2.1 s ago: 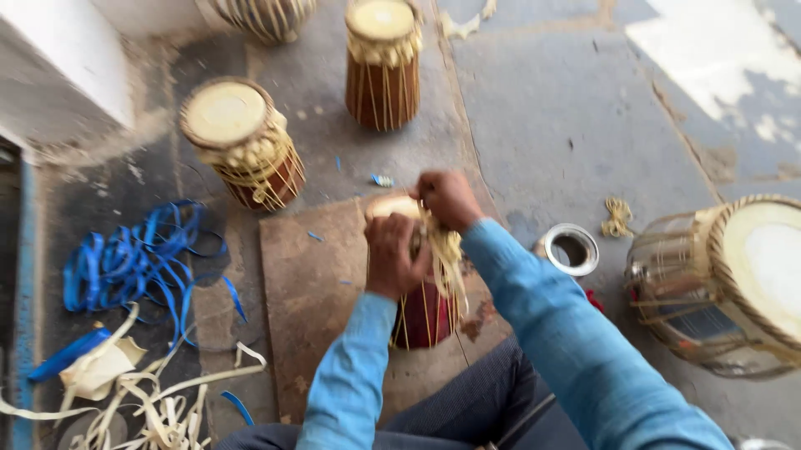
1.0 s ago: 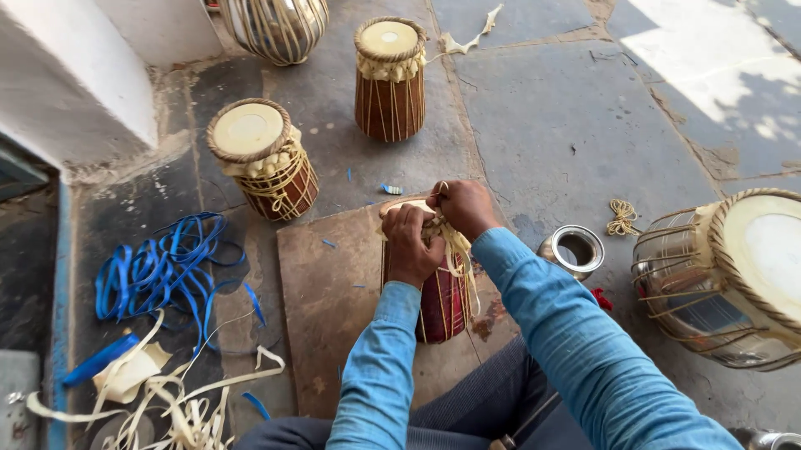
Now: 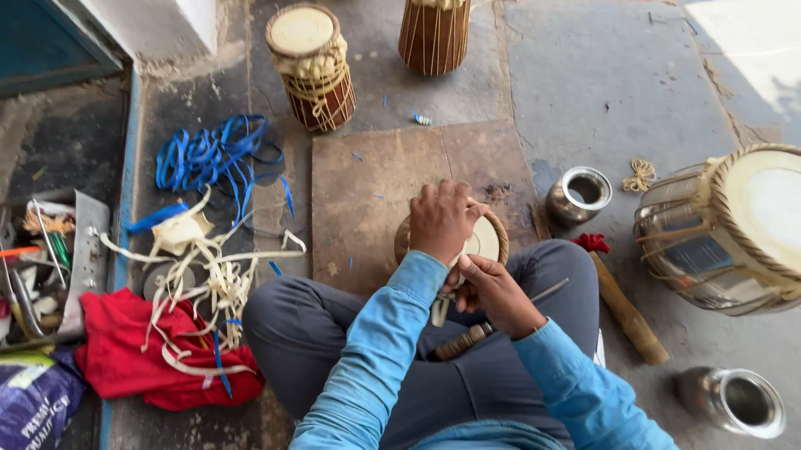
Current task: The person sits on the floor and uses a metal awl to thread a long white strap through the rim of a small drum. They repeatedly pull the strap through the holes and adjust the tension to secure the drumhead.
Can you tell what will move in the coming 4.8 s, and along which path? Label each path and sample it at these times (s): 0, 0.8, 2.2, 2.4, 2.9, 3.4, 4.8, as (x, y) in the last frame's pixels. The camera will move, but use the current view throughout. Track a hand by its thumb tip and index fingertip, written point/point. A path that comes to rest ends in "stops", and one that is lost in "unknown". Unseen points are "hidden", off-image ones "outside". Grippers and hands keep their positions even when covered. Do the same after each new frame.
small dark red drum with braided rim: (456, 246) (455, 224) (450, 187) (445, 189) (440, 181) (443, 202) (428, 207)
long white strap: (444, 297) (563, 287) (459, 125) (467, 132) (512, 111) (453, 143) (446, 154)
metal awl with wooden handle: (482, 331) (482, 331) (482, 331) (482, 331) (482, 331) (482, 331) (616, 146)
left hand: (481, 208)/(462, 192) (477, 173)/(458, 158) (457, 169)/(447, 143) (453, 165)/(443, 149) (446, 176)/(437, 163) (444, 234)/(437, 219) (444, 212)/(433, 214)
right hand: (464, 260)/(454, 281) (721, 338)/(680, 312) (463, 125)/(479, 121) (461, 148)/(464, 141) (453, 151)/(450, 147) (465, 221)/(474, 212) (596, 150)/(612, 137)

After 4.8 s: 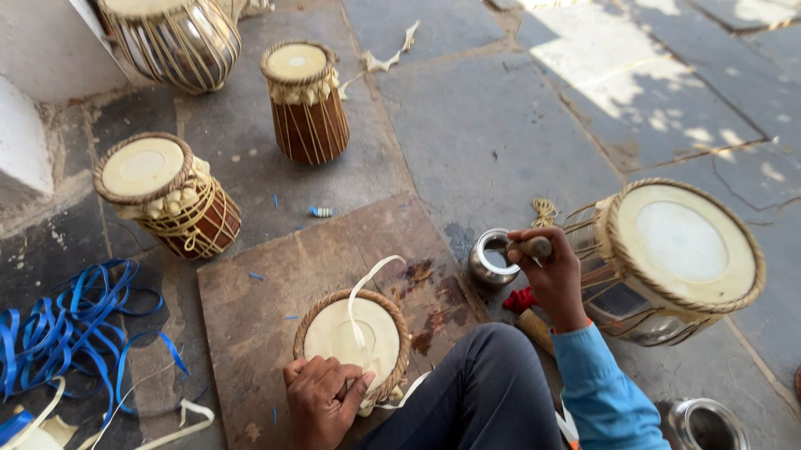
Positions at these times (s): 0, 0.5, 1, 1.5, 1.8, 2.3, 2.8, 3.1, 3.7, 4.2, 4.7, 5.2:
small dark red drum with braided rim: (353, 347) (351, 349) (359, 357) (377, 349) (380, 349) (351, 349) (378, 369) (378, 369) (380, 351) (371, 369) stops
long white strap: (354, 300) (351, 302) (351, 304) (338, 300) (333, 303) (315, 291) (330, 326) outside outside outside outside outside
metal awl with wooden handle: (531, 247) (518, 247) (495, 262) (403, 291) (367, 285) (368, 323) (369, 359) stops
left hand: (371, 373)/(358, 379) (367, 378)/(355, 383) (371, 375)/(358, 380) (376, 363)/(364, 366) (377, 361)/(366, 363) (370, 358)/(363, 352) (350, 399)/(341, 392) outside (371, 385)/(370, 374) outside outside outside
right hand: (512, 252)/(524, 237) (503, 249)/(514, 237) (527, 205)/(563, 152) (429, 242)/(435, 216) (406, 230)/(405, 213) (363, 233)/(355, 232) (433, 312)/(424, 321) outside (401, 446)/(409, 448) outside outside outside

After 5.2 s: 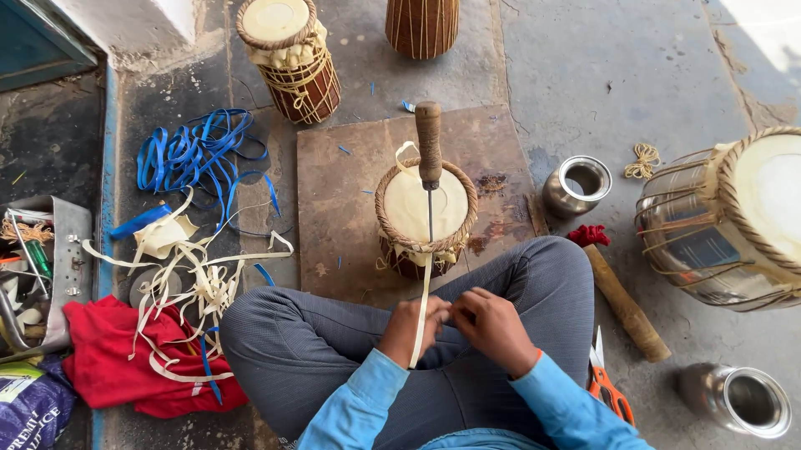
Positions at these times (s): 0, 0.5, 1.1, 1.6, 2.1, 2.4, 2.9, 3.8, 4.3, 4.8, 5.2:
small dark red drum with braided rim: (427, 215) (427, 215) (427, 215) (403, 231) (430, 218) (452, 217) (424, 225) (431, 239) (422, 237) (419, 233) (429, 238)
long white strap: (421, 319) (413, 311) (410, 306) (412, 313) (414, 320) (415, 325) (433, 301) (444, 303) (422, 219) (456, 162) (475, 252)
metal awl with wooden handle: (431, 174) (431, 174) (431, 174) (431, 146) (392, 152) (421, 161) (494, 306) (451, 364) stops
left hand: (445, 310)/(449, 306) (420, 275)/(424, 274) (428, 275)/(428, 273) (437, 286)/(438, 277) (443, 274)/(443, 261) (427, 287)/(433, 272) (429, 285)/(433, 264) (427, 291)/(428, 272) (427, 291)/(421, 280) (433, 294)/(430, 269) (443, 290)/(430, 268)
right hand: (457, 311)/(462, 311) (455, 308)/(460, 305) (451, 310)/(456, 308) (424, 190)/(438, 163) (381, 171)/(387, 150) (411, 163)/(420, 137) (485, 328)/(458, 305) (431, 263)/(444, 256) (474, 204)/(482, 207) (437, 249)/(450, 223) (442, 277)/(454, 253)

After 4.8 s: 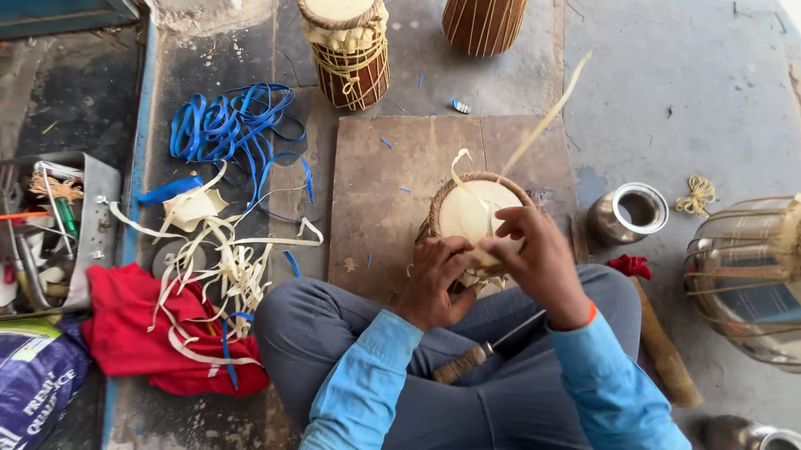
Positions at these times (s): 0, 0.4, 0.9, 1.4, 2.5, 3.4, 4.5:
small dark red drum with braided rim: (478, 225) (486, 230) (479, 226) (482, 235) (486, 209) (477, 217) (492, 217)
long white strap: (519, 153) (529, 251) (477, 320) (495, 186) (507, 184) (501, 178) (493, 187)
metal awl with wooden handle: (478, 355) (478, 355) (478, 355) (478, 355) (623, 213) (621, 260) (648, 304)
left hand: (476, 288)/(478, 263) (487, 286)/(477, 262) (484, 284)/(475, 260) (485, 291)/(472, 272) (495, 231)/(482, 229) stops
right hand: (487, 243)/(504, 217) (491, 273)/(507, 250) (490, 254)/(486, 247) (552, 281)/(542, 273) (695, 204)/(726, 170) (672, 265)/(676, 244) (701, 335)/(648, 290)

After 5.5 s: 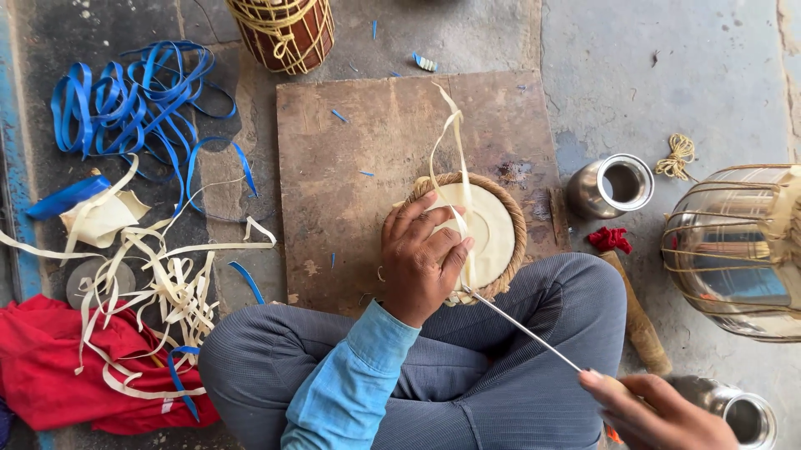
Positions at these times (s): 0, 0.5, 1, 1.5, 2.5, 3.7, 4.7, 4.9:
small dark red drum with braided rim: (468, 235) (472, 285) (472, 285) (472, 285) (472, 285) (462, 250) (463, 242) (451, 240)
long white strap: (466, 188) (495, 306) (556, 348) (539, 340) (424, 268) (418, 223) (455, 212) (448, 204)
metal awl with wooden handle: (588, 378) (518, 411) outside outside outside (512, 393) (506, 404) (566, 383)
left hand: (470, 241)/(459, 240) (479, 246)/(482, 240) (548, 337)/(565, 319) (576, 431)/(555, 413) (436, 302)/(422, 307) (437, 273)/(420, 279) (471, 275)/(458, 273) (459, 273)/(448, 268)
right hand: (609, 420)/(590, 375) (528, 448)/(533, 398) (575, 374)/(550, 364) (566, 416)/(561, 398) (531, 409)/(528, 383) (481, 404)/(475, 349) (487, 403)/(470, 353) (557, 416)/(538, 363)

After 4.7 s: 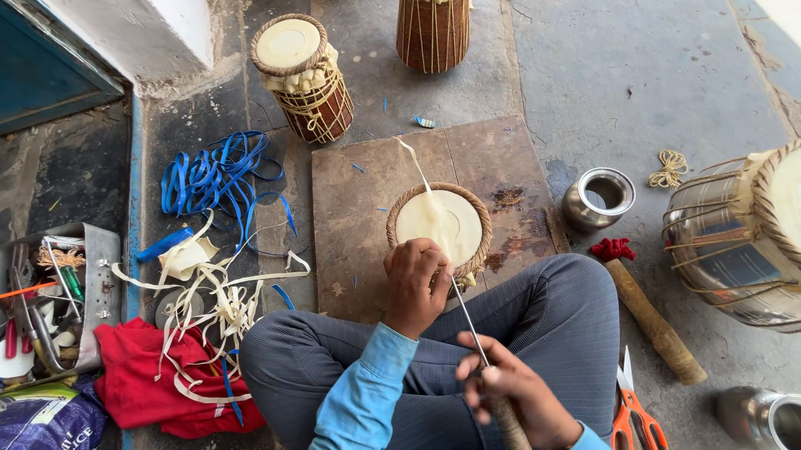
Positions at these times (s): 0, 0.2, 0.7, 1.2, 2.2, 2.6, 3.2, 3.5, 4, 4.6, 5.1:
small dark red drum with braided rim: (438, 234) (429, 232) (436, 238) (440, 237) (431, 237) (433, 232) (431, 226) stops
long white strap: (432, 212) (425, 207) (435, 217) (439, 249) (465, 314) (462, 313) (462, 299) (464, 292) (458, 285) (460, 287) (461, 294)
metal awl with wooden handle: (489, 375) (556, 366) (438, 385) (454, 364) (454, 364) (448, 363) (538, 285) (604, 228) (515, 184) (484, 171) (594, 302)
left hand: (451, 264)/(441, 264) (440, 262)/(432, 260) (433, 284)/(435, 267) (433, 290)/(433, 263) (444, 289)/(432, 273) (444, 282)/(442, 268) (452, 286)/(448, 270) stops
right hand: (478, 384)/(465, 345) (561, 411)/(537, 358) (443, 395)/(438, 386) (452, 292)/(456, 283) (474, 314)/(463, 336) (460, 363)/(456, 352) (668, 279)/(667, 260) (634, 224)/(640, 222) (603, 154)/(579, 148) (562, 129)/(543, 151) (663, 307)/(668, 290)

